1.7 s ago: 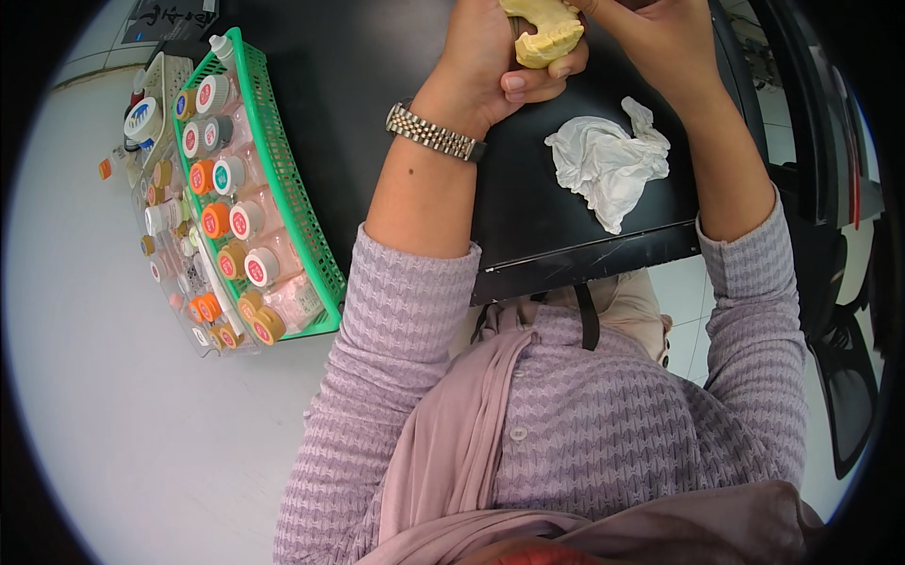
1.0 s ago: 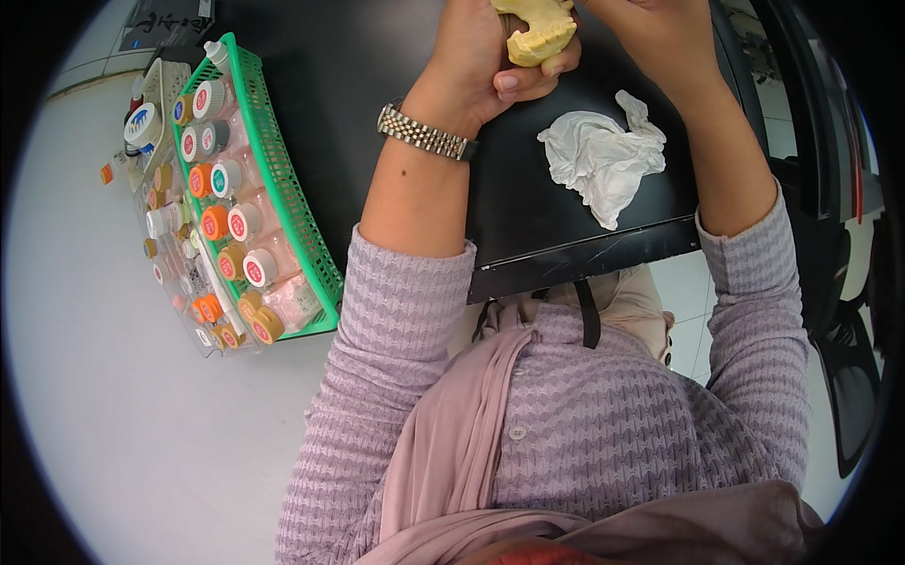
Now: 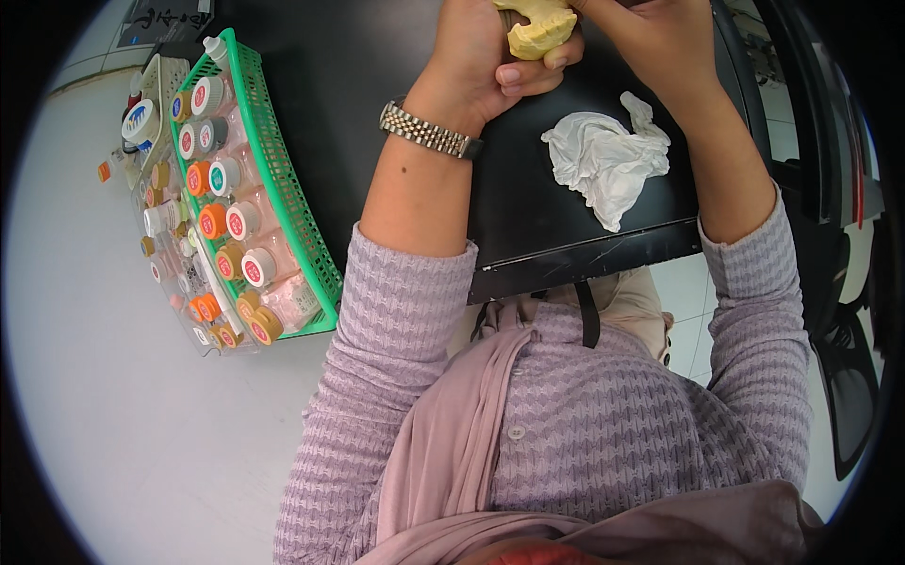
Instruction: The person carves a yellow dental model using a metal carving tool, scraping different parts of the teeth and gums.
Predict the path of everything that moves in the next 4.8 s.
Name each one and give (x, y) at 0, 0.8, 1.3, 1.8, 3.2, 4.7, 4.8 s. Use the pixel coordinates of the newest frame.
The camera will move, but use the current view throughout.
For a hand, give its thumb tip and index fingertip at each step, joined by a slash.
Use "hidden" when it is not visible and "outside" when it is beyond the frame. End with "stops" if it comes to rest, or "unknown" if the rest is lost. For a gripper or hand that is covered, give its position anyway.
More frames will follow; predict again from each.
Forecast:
yellow dental model: (543, 17) outside (501, 7) (498, 11) (499, 11) outside outside

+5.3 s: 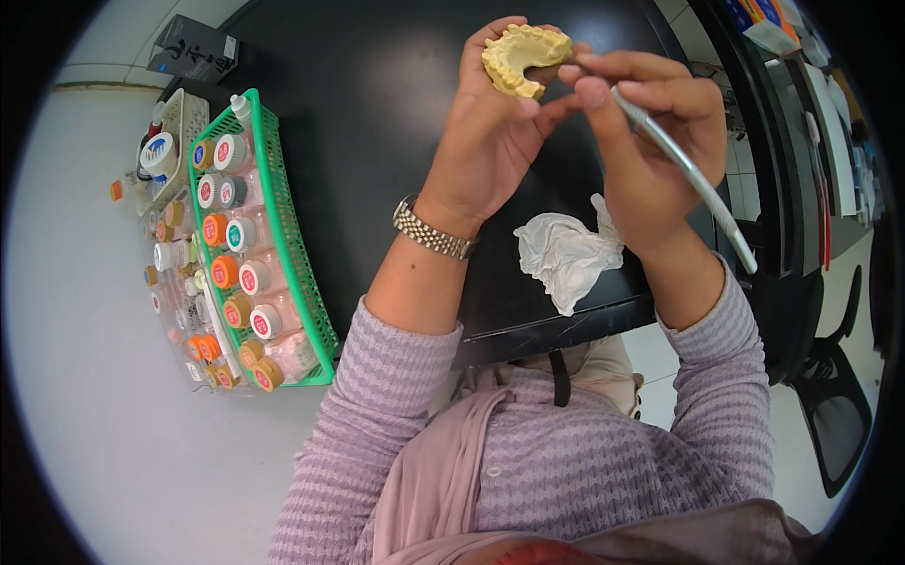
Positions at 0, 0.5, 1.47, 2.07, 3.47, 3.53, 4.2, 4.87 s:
yellow dental model: (522, 54) (484, 60) (487, 83) (484, 90) (477, 94) (479, 94) (480, 94) (490, 123)
metal carving tool: (676, 155) (655, 95) (662, 144) (658, 144) (656, 150) (659, 151) (659, 152) (671, 187)
left hand: (520, 65)/(526, 26) (566, 95)/(492, 8) (586, 121)/(519, 19) (580, 109)/(517, 20) (573, 116)/(513, 23) (574, 124)/(513, 24) (580, 131)/(512, 27) (601, 201)/(530, 48)
right hand: (593, 89)/(631, 77) (555, 84)/(568, 68) (558, 127)/(574, 113) (556, 134)/(573, 118) (545, 131)/(571, 124) (542, 130)/(569, 122) (548, 133)/(573, 124) (559, 176)/(590, 162)

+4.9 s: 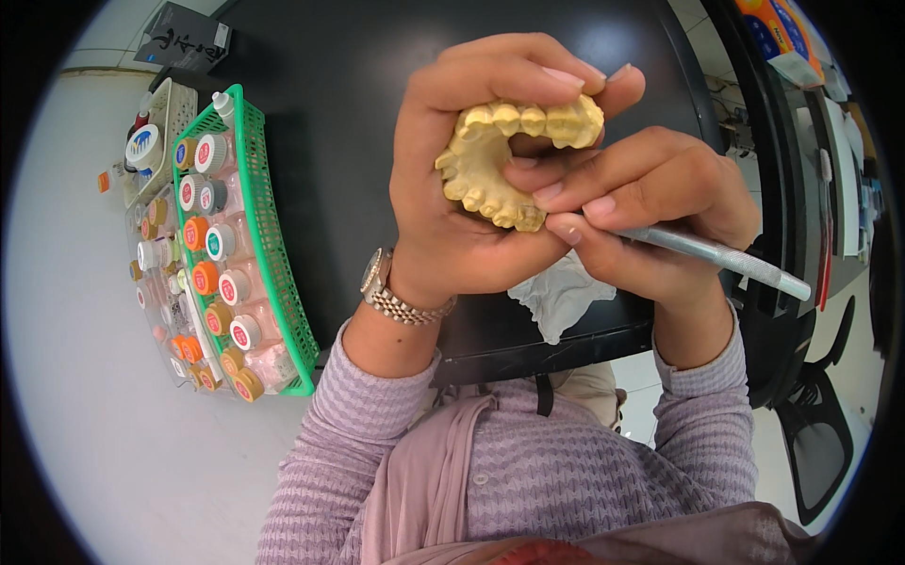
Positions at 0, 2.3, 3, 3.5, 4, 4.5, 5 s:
metal carving tool: (682, 243) (682, 240) (676, 239) (681, 223) (677, 225) (684, 225) (673, 252)
right hand: (559, 213)/(597, 208) (555, 208)/(596, 205) (556, 204)/(586, 201) (557, 200)/(604, 196) (550, 198)/(582, 192) (552, 208)/(598, 196) (549, 213)/(584, 204)

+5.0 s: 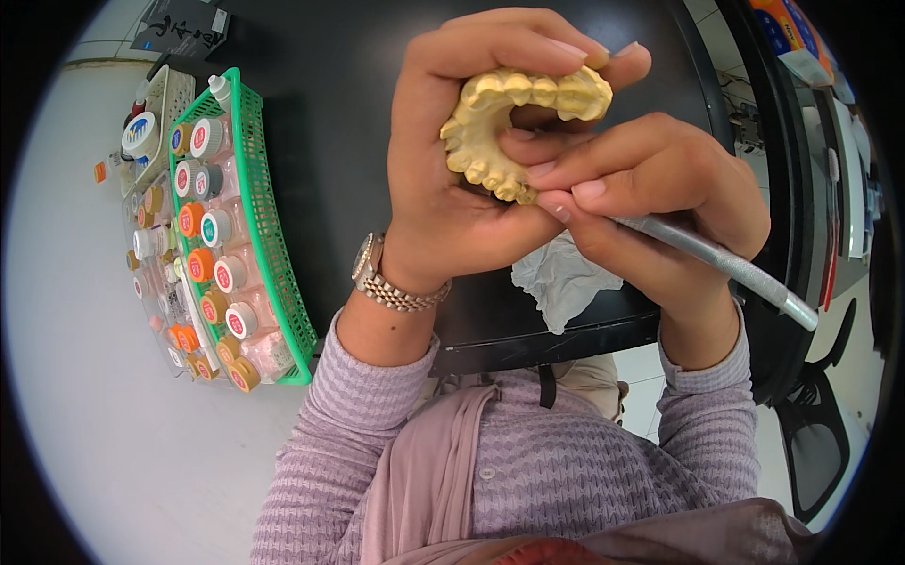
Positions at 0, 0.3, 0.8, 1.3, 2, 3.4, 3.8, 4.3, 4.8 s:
yellow dental model: (489, 124) (488, 129) (493, 140) (493, 124) (501, 55) (455, 119) (527, 96) (520, 105) (525, 111)
metal carving tool: (686, 242) (676, 254) (689, 223) (686, 218) (742, 132) (726, 118) (712, 163) (654, 206) (672, 188)
left hand: (611, 195)/(561, 36) (609, 196)/(559, 37) (611, 195)/(564, 41) (611, 164)/(562, 22) (413, 29)/(522, 21) (407, 34)/(519, 104) (454, 26)/(561, 64) (468, 49)/(556, 69) (461, 64)/(552, 85)
right hand: (556, 197)/(594, 188) (549, 205)/(587, 198) (558, 208)/(610, 197) (588, 203)/(629, 170) (705, 68)/(695, 62) (683, 66)/(676, 51) (640, 97)/(677, 78) (568, 139)/(602, 127) (585, 125)/(619, 115)

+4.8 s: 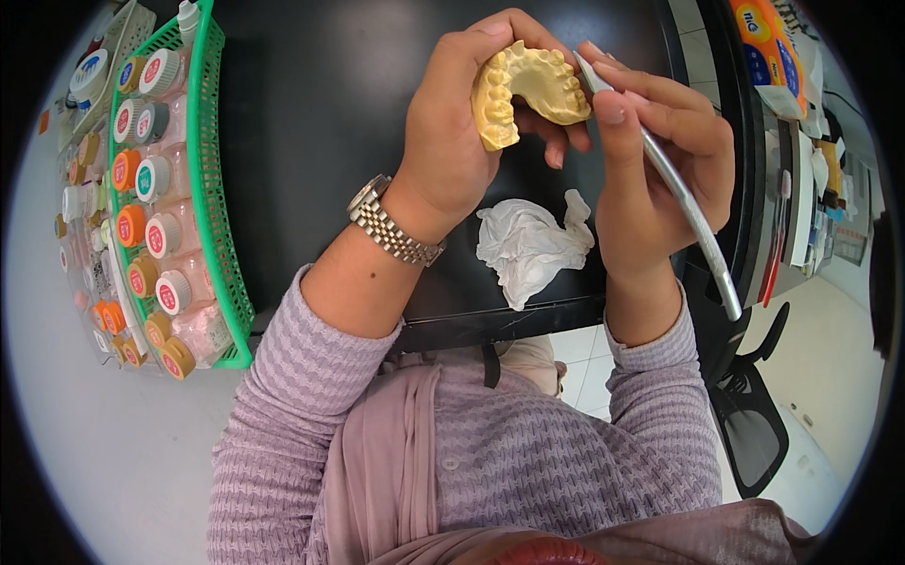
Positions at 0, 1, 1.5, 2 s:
yellow dental model: (529, 82) (518, 87) (500, 85) (503, 82)
metal carving tool: (670, 178) (635, 196) (639, 190) (634, 182)
left hand: (475, 23)/(561, 64) (483, 37)/(542, 63) (457, 33)/(533, 63) (471, 27)/(533, 59)
right hand: (597, 106)/(632, 105) (547, 111)/(579, 107) (534, 111)/(567, 111) (534, 104)/(563, 96)

